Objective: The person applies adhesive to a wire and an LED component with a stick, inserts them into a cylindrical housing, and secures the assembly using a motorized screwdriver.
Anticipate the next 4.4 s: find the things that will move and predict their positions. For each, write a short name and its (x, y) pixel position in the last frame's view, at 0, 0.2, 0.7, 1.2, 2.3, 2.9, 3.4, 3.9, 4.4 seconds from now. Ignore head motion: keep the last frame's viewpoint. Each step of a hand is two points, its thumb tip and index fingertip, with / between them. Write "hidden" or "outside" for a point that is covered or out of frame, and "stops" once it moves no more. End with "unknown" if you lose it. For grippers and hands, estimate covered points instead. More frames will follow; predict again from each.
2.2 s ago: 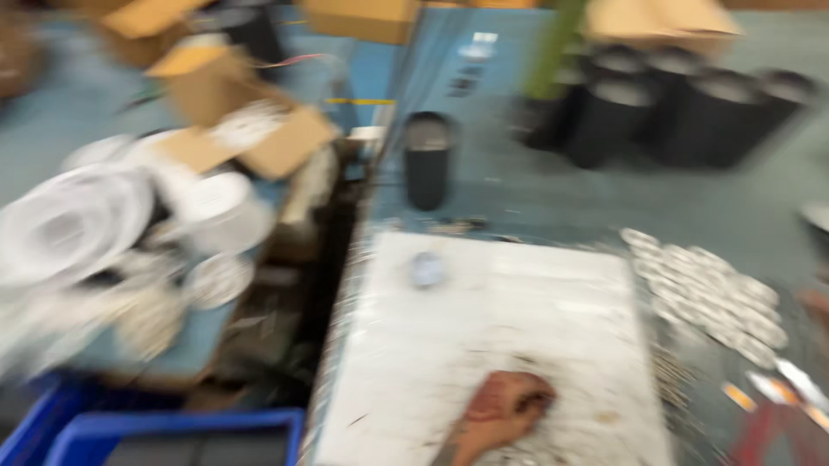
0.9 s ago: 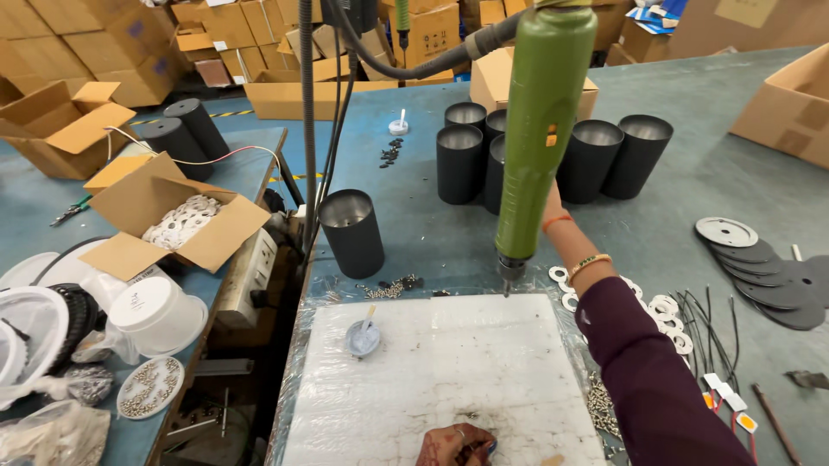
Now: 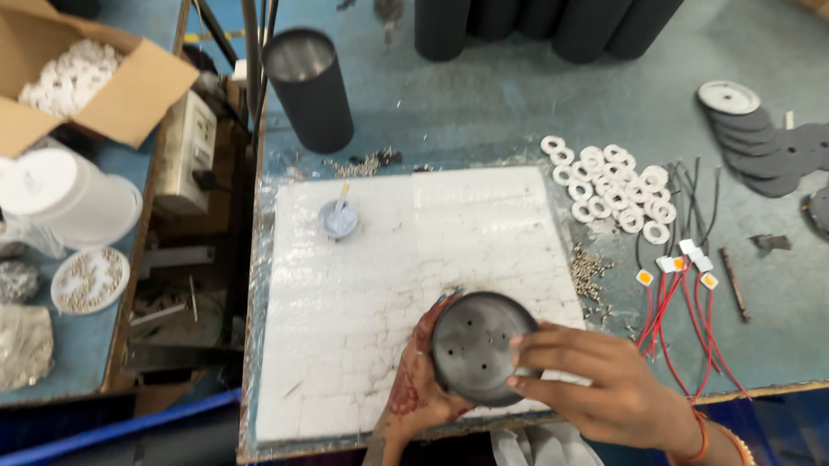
black cylindrical housing: (483, 348) (493, 347) (490, 343) (490, 351) (493, 348) (496, 347) (445, 343) (454, 330) (459, 327)
left hand: (491, 398)/(452, 298) (487, 393)/(447, 297) (470, 382)/(439, 283) (501, 392)/(420, 334) (511, 375)/(436, 301) (512, 375)/(441, 301) (496, 356)/(449, 288) (479, 353)/(447, 300) (470, 348)/(450, 309)
right hand: (540, 393)/(521, 378) (545, 383)/(559, 325) (523, 380)/(520, 307) (531, 362)/(517, 311) (547, 359)/(528, 323) (544, 360)/(531, 320) (518, 353)/(520, 319) (673, 269)/(678, 268) (684, 268)/(693, 270)

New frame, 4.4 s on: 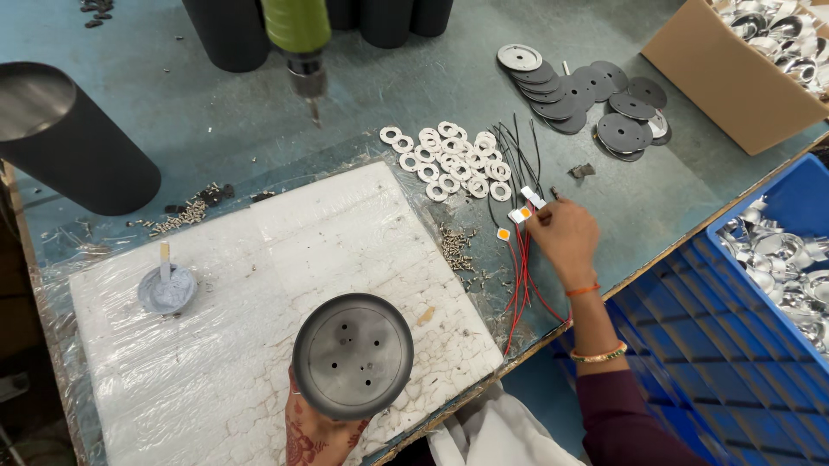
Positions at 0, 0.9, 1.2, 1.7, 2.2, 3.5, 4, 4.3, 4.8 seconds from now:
LED chip with red and black wires: (526, 212) (442, 260) (351, 304) (224, 281) (247, 307) (261, 314) stops
left hand: (371, 375)/(336, 343) (345, 335)/(342, 301) (325, 315)/(337, 273) (223, 293)/(216, 284) (237, 329)/(233, 317) (254, 336)/(248, 323) stops
right hand: (536, 219)/(543, 218) (488, 236)/(484, 230) (415, 250)/(415, 243) (446, 239)/(439, 216) (567, 226)/(576, 217) (567, 222)/(567, 213) (569, 223)/(569, 207) stops

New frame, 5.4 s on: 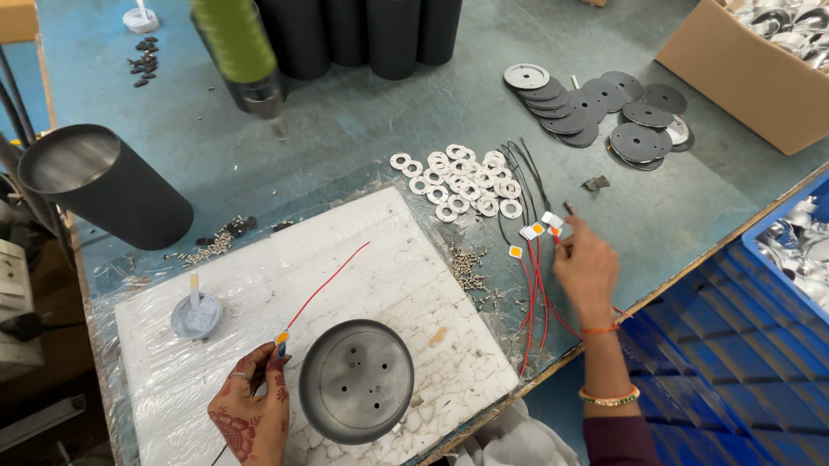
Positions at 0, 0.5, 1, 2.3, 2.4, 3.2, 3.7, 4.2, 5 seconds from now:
LED chip with red and black wires: (282, 338) (267, 326) (263, 346) (138, 388) (139, 388) (145, 386) (142, 384) (136, 389) (174, 394)
small adhesive applicator stick: (194, 290) (194, 290) (194, 290) (180, 299) (171, 305) (187, 326) (193, 311) (208, 281) (234, 270)
left hand: (277, 356)/(272, 343) (263, 340)/(257, 335) (262, 374)/(253, 360) (145, 409)/(148, 398) (144, 410)/(148, 399) (150, 408)/(151, 396) (151, 408)/(150, 396) (146, 410)/(143, 400) (181, 424)/(189, 405)
right hand: (562, 245)/(567, 220) (494, 232)/(492, 217) (281, 336)/(279, 327) (168, 293)/(170, 287) (162, 298)/(161, 293) (185, 325)/(177, 326) (183, 302)/(181, 303) (206, 263)/(207, 262) (254, 245)/(251, 247)

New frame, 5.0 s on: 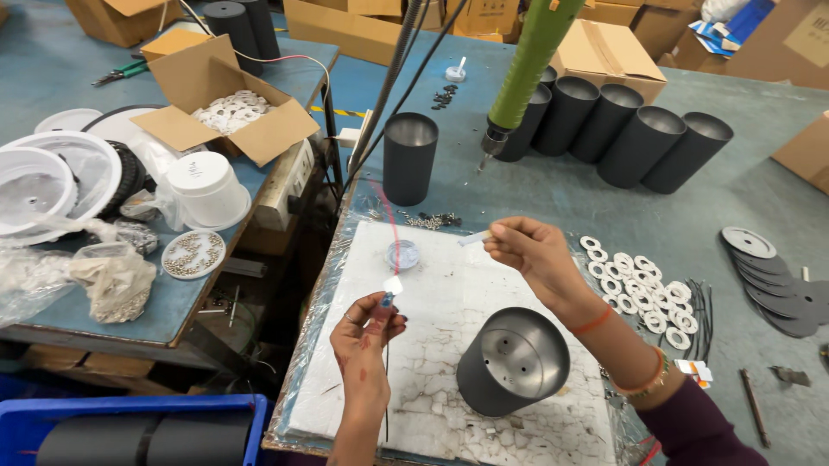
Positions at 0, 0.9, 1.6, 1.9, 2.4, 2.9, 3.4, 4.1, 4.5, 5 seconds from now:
LED chip with red and black wires: (392, 286) (507, 310) (511, 310) (510, 310) (506, 311) (402, 292) (359, 297) (367, 296) (428, 306) (506, 336)
small adhesive applicator stick: (475, 237) (531, 315) (526, 324) (527, 324) (528, 324) (522, 288) (433, 250) (429, 257) stops
left hand: (388, 305)/(391, 299) (492, 326)/(496, 317) (493, 324)/(499, 317) (493, 322)/(499, 317) (487, 323)/(494, 316) (396, 319)/(397, 303) (359, 317)/(358, 307) (366, 314)/(362, 306) (416, 314)/(413, 307) (482, 361)/(491, 347)
right hand: (503, 229)/(495, 229) (557, 320)/(563, 314) (559, 353)/(546, 336) (562, 355)/(548, 336) (570, 355)/(557, 337) (550, 298)/(541, 289) (452, 245)/(450, 242) (447, 251)/(445, 243) (547, 300)/(537, 292) (604, 312)/(579, 298)

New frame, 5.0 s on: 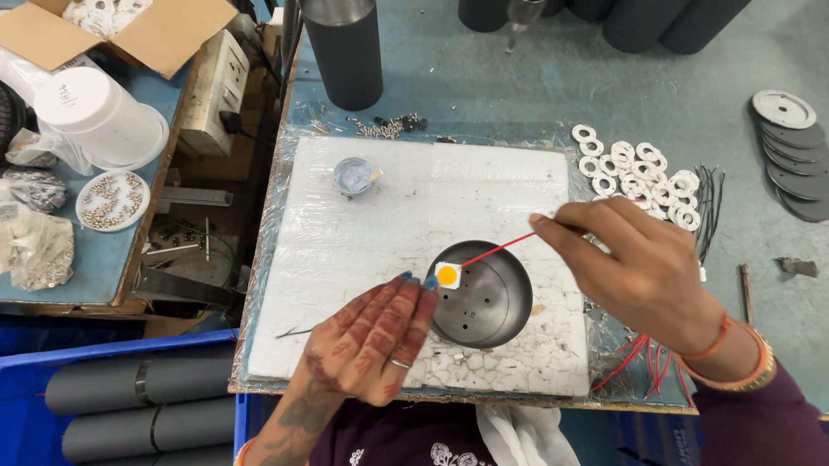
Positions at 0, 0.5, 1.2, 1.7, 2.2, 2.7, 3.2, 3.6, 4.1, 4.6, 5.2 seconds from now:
black cylindrical housing: (478, 295) (478, 295) (478, 295) (478, 295) (478, 295) (478, 295) (478, 295) (486, 294) (485, 307) (496, 305) (503, 309)
LED chip with red and black wires: (447, 274) (464, 245) (494, 302) (503, 284) (519, 270) (518, 267) (499, 256) (502, 271) (477, 295) (499, 301) (506, 301)
left hand: (421, 305)/(430, 290) (350, 281)/(355, 264) (430, 304)/(443, 284) (433, 285)/(442, 283) (445, 287)/(450, 288) (445, 282)/(453, 282) (444, 289)/(452, 280) (445, 287)/(449, 275) (445, 302)/(445, 293) (438, 309)/(438, 297) (442, 319)/(451, 286)
right hand: (569, 232)/(536, 219) (611, 216)/(606, 212) (532, 303)/(525, 289) (523, 300)/(521, 283) (503, 295)/(511, 278) (504, 296)/(511, 285) (503, 294)/(497, 279) (503, 333)/(476, 256) (509, 301)/(512, 286) (513, 301)/(503, 293) (525, 307)/(517, 298)

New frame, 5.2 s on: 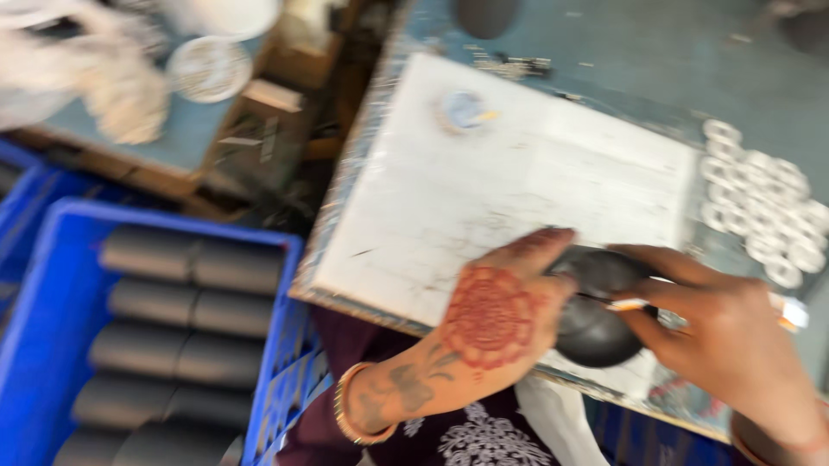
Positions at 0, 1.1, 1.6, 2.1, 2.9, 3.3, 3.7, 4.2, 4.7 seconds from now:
black cylindrical housing: (598, 307) (617, 323) (616, 323) (617, 322) (656, 337) (642, 392) (664, 408) (647, 386) (647, 301)
LED chip with red and black wires: (627, 306) (622, 312) (614, 313) (614, 313) (639, 325) (614, 357) (631, 373) (628, 352) (624, 277)
left hand: (555, 305)/(575, 273) (572, 319)/(566, 305) (568, 314)/(569, 301) (564, 313)/(571, 297) (629, 403)/(617, 269) (633, 376)/(672, 324) (640, 376)/(650, 354) outside/(655, 345) (631, 370)/(612, 273)
right hand: (634, 314)/(627, 302) (638, 322)/(639, 313) (640, 333)/(639, 320) (642, 332)/(640, 322) (697, 303)/(691, 258) (607, 330)/(595, 294) (601, 317)/(591, 288) (598, 296)/(591, 273) (709, 266)/(718, 243)

